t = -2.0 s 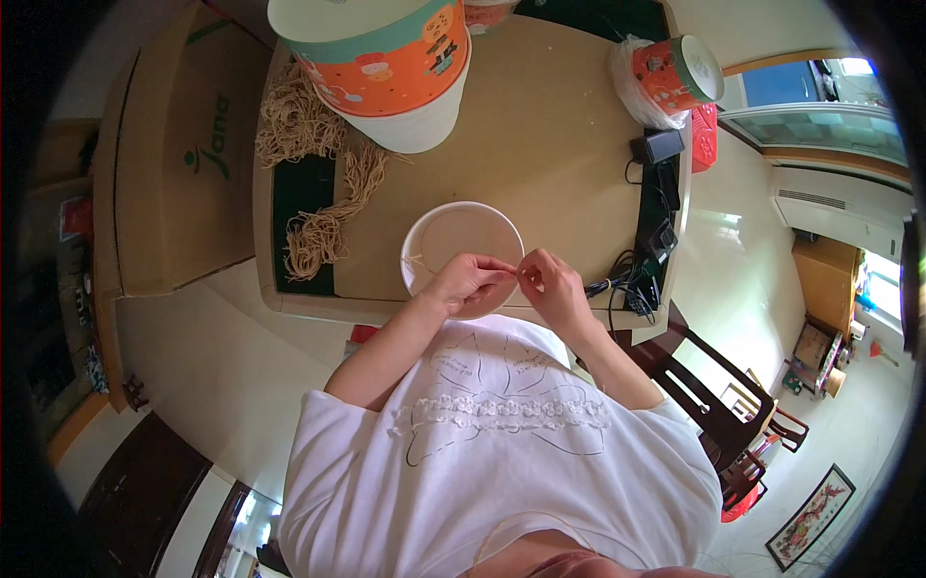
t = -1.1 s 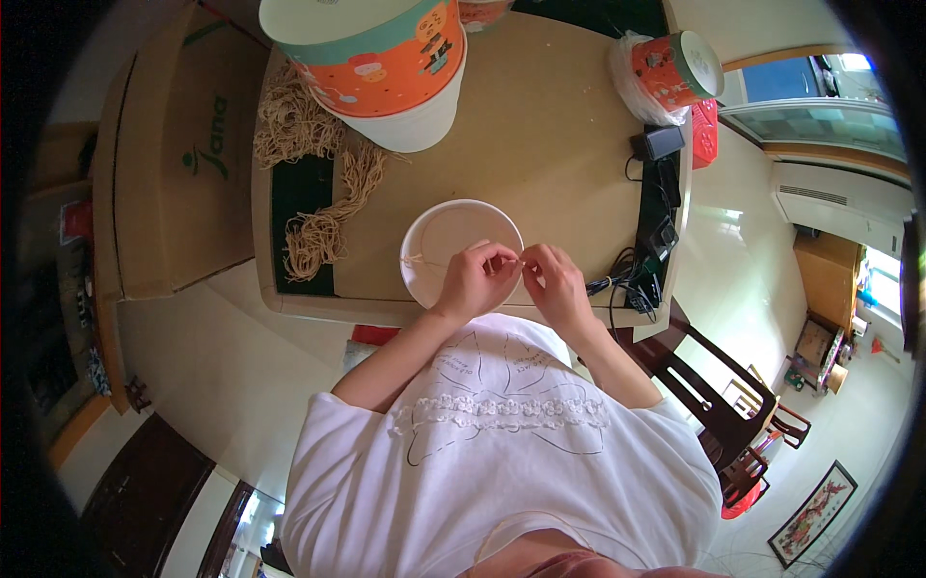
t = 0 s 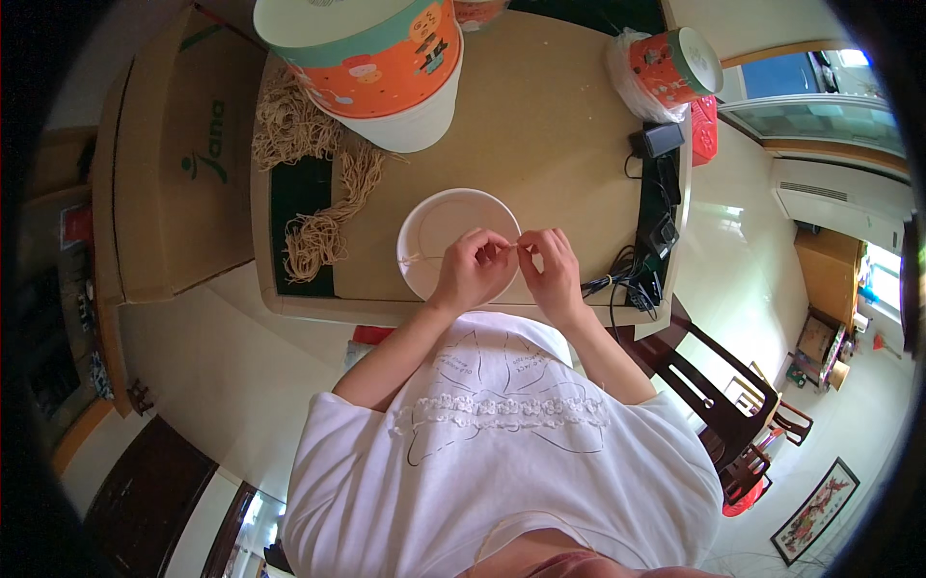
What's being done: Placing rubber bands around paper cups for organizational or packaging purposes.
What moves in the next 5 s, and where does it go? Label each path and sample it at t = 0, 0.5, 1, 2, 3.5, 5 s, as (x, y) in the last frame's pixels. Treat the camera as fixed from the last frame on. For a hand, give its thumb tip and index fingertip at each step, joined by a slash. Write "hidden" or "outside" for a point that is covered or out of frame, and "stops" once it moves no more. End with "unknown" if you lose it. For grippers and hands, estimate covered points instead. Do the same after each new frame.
right hand: (524, 252)/(523, 242) (526, 258)/(526, 245) (528, 247)/(529, 236) (519, 250)/(520, 243) (517, 259)/(523, 249) (504, 292)/(505, 284)

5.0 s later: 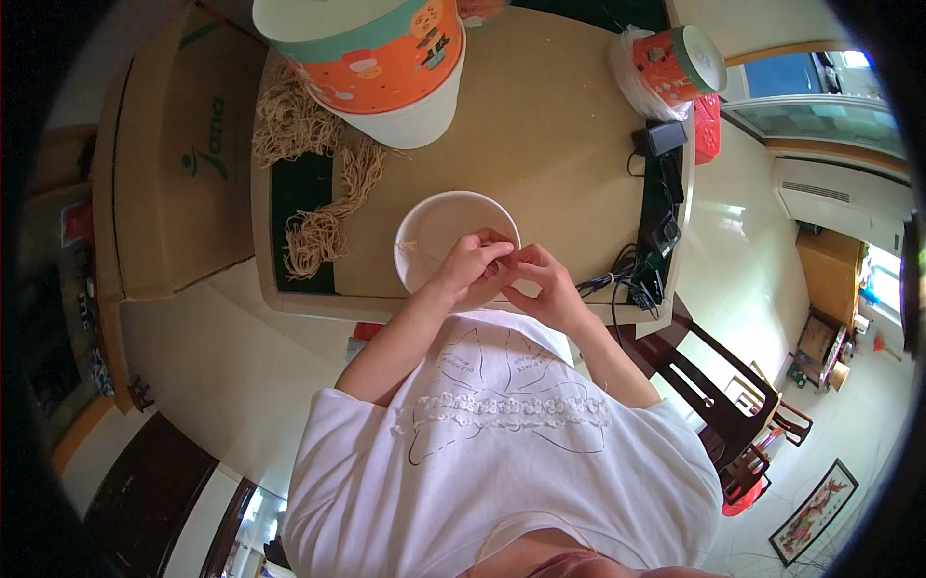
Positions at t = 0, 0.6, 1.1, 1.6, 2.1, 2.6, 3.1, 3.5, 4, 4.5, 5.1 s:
left hand: (509, 246)/(512, 250) (501, 266)/(505, 272) (503, 266)/(508, 267) (507, 259)/(509, 263) (512, 253)/(509, 254) (518, 245)/(514, 241) (507, 239)/(503, 238) (513, 244)/(511, 242) (516, 243)/(512, 237) (513, 245)/(515, 241) (506, 245)/(507, 243)
right hand: (505, 290)/(507, 282) (512, 281)/(516, 275) (514, 274)/(518, 269) (519, 278)/(521, 272) (524, 266)/(526, 262) (527, 245)/(528, 239) (526, 257)/(528, 249) (525, 270)/(526, 259) (527, 235)/(527, 228) (525, 239)/(524, 231) (518, 247)/(518, 240)

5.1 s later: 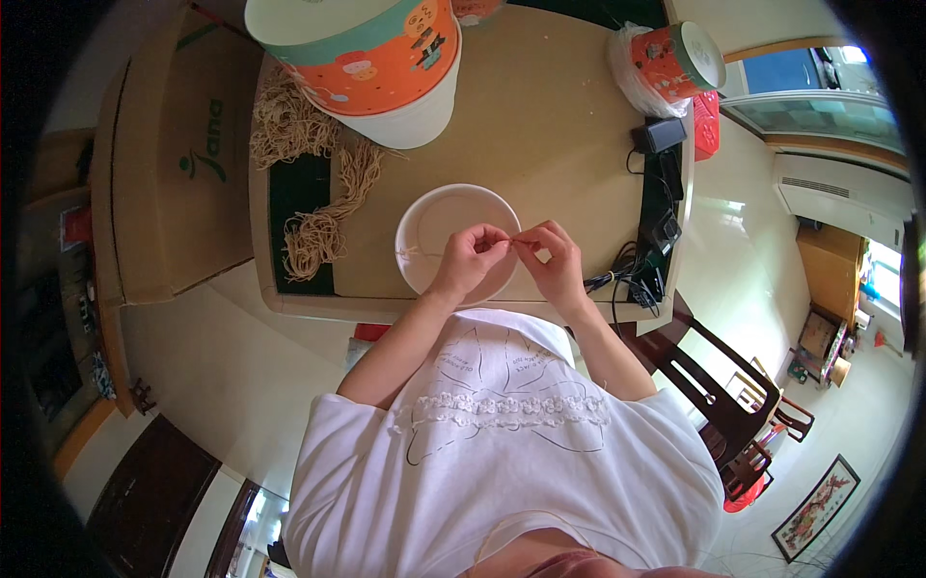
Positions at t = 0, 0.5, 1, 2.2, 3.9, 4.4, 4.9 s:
tan twine string: (435, 256) (437, 255) (435, 258) (433, 257) (491, 248) (500, 249) (499, 247)
left hand: (506, 245)/(507, 242) (507, 246)/(507, 242) (506, 243)/(510, 239) (505, 242)/(507, 242) (485, 246)/(489, 235) (500, 251)/(497, 245) (499, 249)/(498, 243)

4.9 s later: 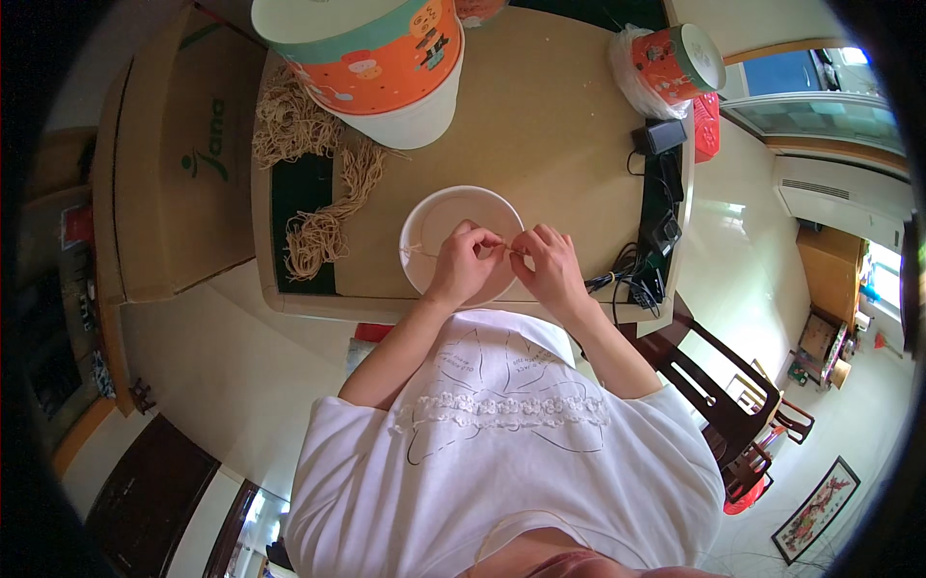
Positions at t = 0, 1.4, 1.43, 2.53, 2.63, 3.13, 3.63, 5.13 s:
orange printed paper bucket: (453, 227) (474, 232) (474, 234) (459, 228) (459, 228) (464, 268) (452, 256) (475, 229)
tan twine string: (501, 247) (503, 252) (503, 252) (506, 249) (504, 247) (513, 247) (512, 252) (446, 247)
left hand: (500, 249)/(499, 244) (487, 258)/(484, 256) (485, 257)/(482, 256) (498, 249)/(493, 246) (497, 252)/(495, 244) (505, 249)/(502, 244) (500, 261)/(497, 255) (511, 275)/(508, 271)
right hand: (517, 256)/(518, 250) (527, 253)/(539, 237) (526, 253)/(537, 238) (524, 256)/(526, 249) (525, 256)/(528, 247) (525, 261)/(534, 245) (519, 259)/(526, 246) (533, 247)/(538, 233)

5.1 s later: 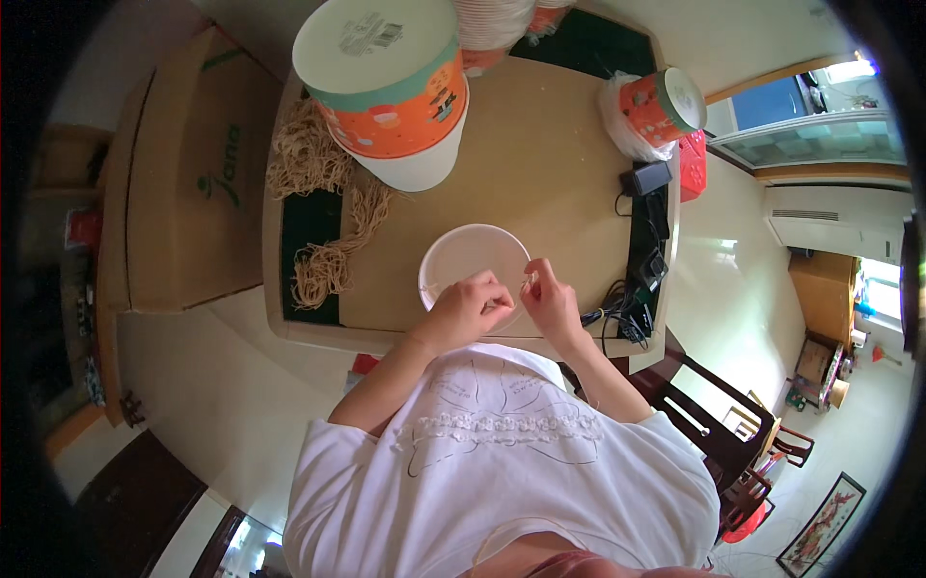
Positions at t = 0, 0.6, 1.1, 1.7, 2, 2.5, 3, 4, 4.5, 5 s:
orange printed paper bucket: (473, 267) (466, 258) (467, 258) (468, 257) (468, 256) (463, 292) (467, 271) (533, 265) (543, 227) (510, 261)
tan twine string: (446, 283) (445, 284) (445, 283) (446, 281) (445, 282) (505, 270) hidden hidden hidden hidden
left hand: (505, 309)/(503, 306) (514, 280)/(516, 263) (512, 282)/(513, 267) (512, 282)/(514, 266) (513, 278)/(513, 272) (492, 273)/(490, 270) (481, 296)/(485, 288) (488, 293)/(496, 284) (483, 251)/(495, 217) (466, 310)/(474, 268)
right hand: (526, 284)/(531, 271) (535, 276)/(538, 267) (538, 275)/(543, 267) (535, 276)/(540, 269) (530, 278)/(535, 262) (518, 281)/(522, 265) (689, 565)/(733, 534) unknown

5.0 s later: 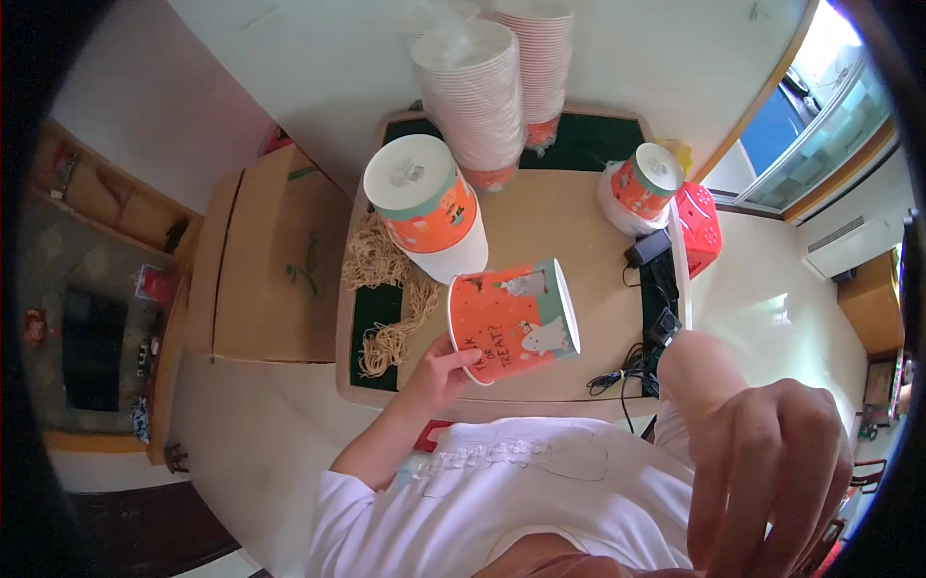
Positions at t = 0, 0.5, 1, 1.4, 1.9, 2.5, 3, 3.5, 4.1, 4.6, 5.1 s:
orange printed paper bucket: (512, 321) (517, 256) (610, 136) (631, 124) (669, 164) (650, 185) (644, 185) (638, 184) (618, 184) stops
orange printed paper bucket: (421, 195) (421, 195) (421, 195) (421, 195) (421, 195) (421, 195) (421, 195) (421, 195) (421, 195) (417, 197) (390, 152)
left hand: (481, 355)/(489, 328) (498, 307)/(501, 275) (502, 348)/(498, 336) (503, 367)/(497, 339) (501, 365)/(497, 337) (499, 366)/(497, 339) (497, 365)/(496, 338) (476, 351)/(471, 331) (416, 240)/(359, 194) (446, 257)/(399, 221) (439, 259)/(390, 230)
right hand: outside/(777, 567) (593, 243)/(590, 228) (660, 116)/(657, 116) (661, 111)/(660, 112) (697, 158)/(695, 157) (670, 198)/(663, 174) (659, 205)/(651, 175) (643, 200)/(638, 168) (455, 201)/(444, 179) (434, 210)/(431, 206) (450, 177)/(443, 163)

